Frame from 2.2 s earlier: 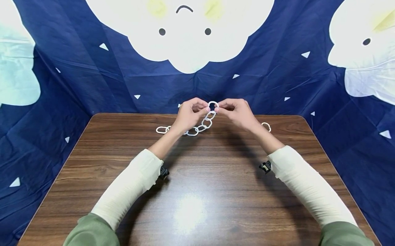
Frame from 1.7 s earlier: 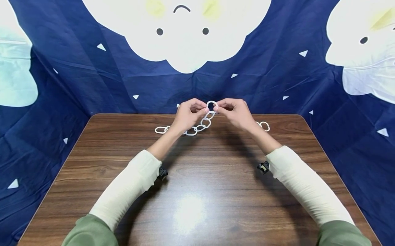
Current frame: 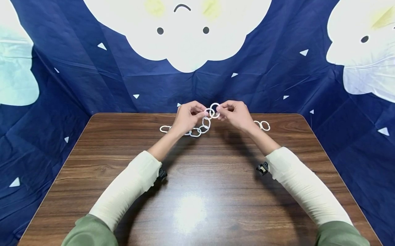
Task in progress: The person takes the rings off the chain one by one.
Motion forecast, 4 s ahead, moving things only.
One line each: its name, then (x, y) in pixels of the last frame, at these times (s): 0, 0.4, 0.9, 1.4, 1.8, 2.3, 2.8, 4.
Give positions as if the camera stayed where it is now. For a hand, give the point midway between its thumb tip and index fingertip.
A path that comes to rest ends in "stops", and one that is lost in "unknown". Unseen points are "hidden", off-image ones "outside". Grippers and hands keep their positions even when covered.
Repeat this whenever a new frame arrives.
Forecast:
white plastic ring: (215, 111) (215, 113) (216, 115) (217, 117) (218, 117) (224, 117) (233, 121) (252, 124)
right hand: (212, 109) (213, 112) (213, 114) (214, 117) (215, 118) (221, 117) (230, 120) (251, 123)

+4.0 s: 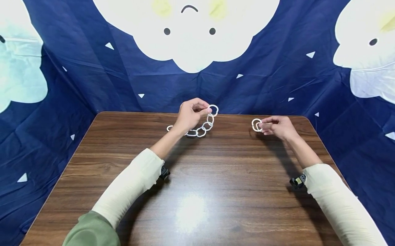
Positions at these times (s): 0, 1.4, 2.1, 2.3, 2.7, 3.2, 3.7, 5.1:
white plastic ring: (257, 125) (281, 126) stops
right hand: (256, 124) (280, 126) (278, 127) (277, 127) (279, 125) (273, 117) (259, 115) (226, 107)

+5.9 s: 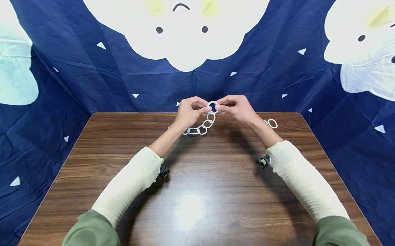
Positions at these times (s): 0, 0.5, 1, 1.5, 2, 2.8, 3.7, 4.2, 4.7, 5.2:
white plastic ring: (213, 107) (213, 107) (213, 107) (213, 106) (213, 106) (214, 106) (215, 110) (217, 115) (218, 116) (227, 114)
left hand: (205, 107) (205, 106) (205, 106) (202, 107) (203, 112) (211, 118) (204, 114) (202, 112) (202, 112) (199, 110)
right hand: (211, 106) (210, 106) (210, 105) (210, 104) (211, 104) (211, 104) (212, 106) (213, 112) (214, 114) (223, 112)

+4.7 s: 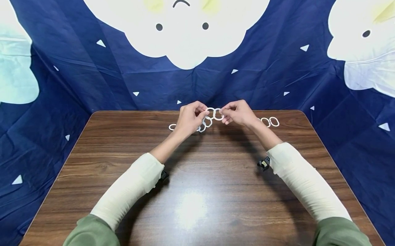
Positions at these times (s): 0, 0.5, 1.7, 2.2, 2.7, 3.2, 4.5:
white plastic ring: (218, 114) (228, 112) (243, 124) (245, 123) stops
right hand: (215, 112) (224, 110) (241, 121) (244, 120) (244, 121) (240, 126) (232, 130)

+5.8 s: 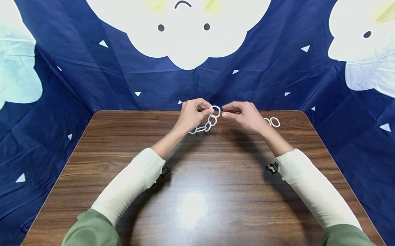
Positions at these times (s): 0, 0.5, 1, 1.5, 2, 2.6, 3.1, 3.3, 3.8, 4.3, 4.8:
white plastic ring: (215, 111) (215, 111) (215, 111) (216, 110) (216, 109) (217, 109) (218, 110) (219, 113) (220, 117) (229, 120) (234, 130)
left hand: (207, 109) (207, 108) (207, 108) (206, 113) (210, 120) (208, 118) (206, 114) stops
right hand: (217, 111) (211, 111) (211, 110) (213, 109) (213, 108) (213, 108) (215, 109) (216, 111) (217, 115) (226, 116) (230, 126)

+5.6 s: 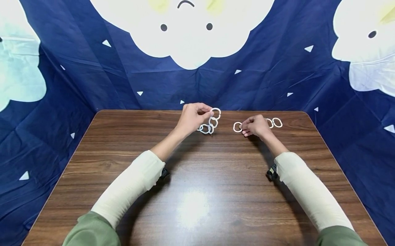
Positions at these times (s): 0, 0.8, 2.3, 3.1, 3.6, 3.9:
white plastic ring: (238, 127) (237, 127) (251, 123) hidden hidden hidden
right hand: (235, 127) (234, 127) (233, 133) (232, 125) (224, 113) (219, 111)

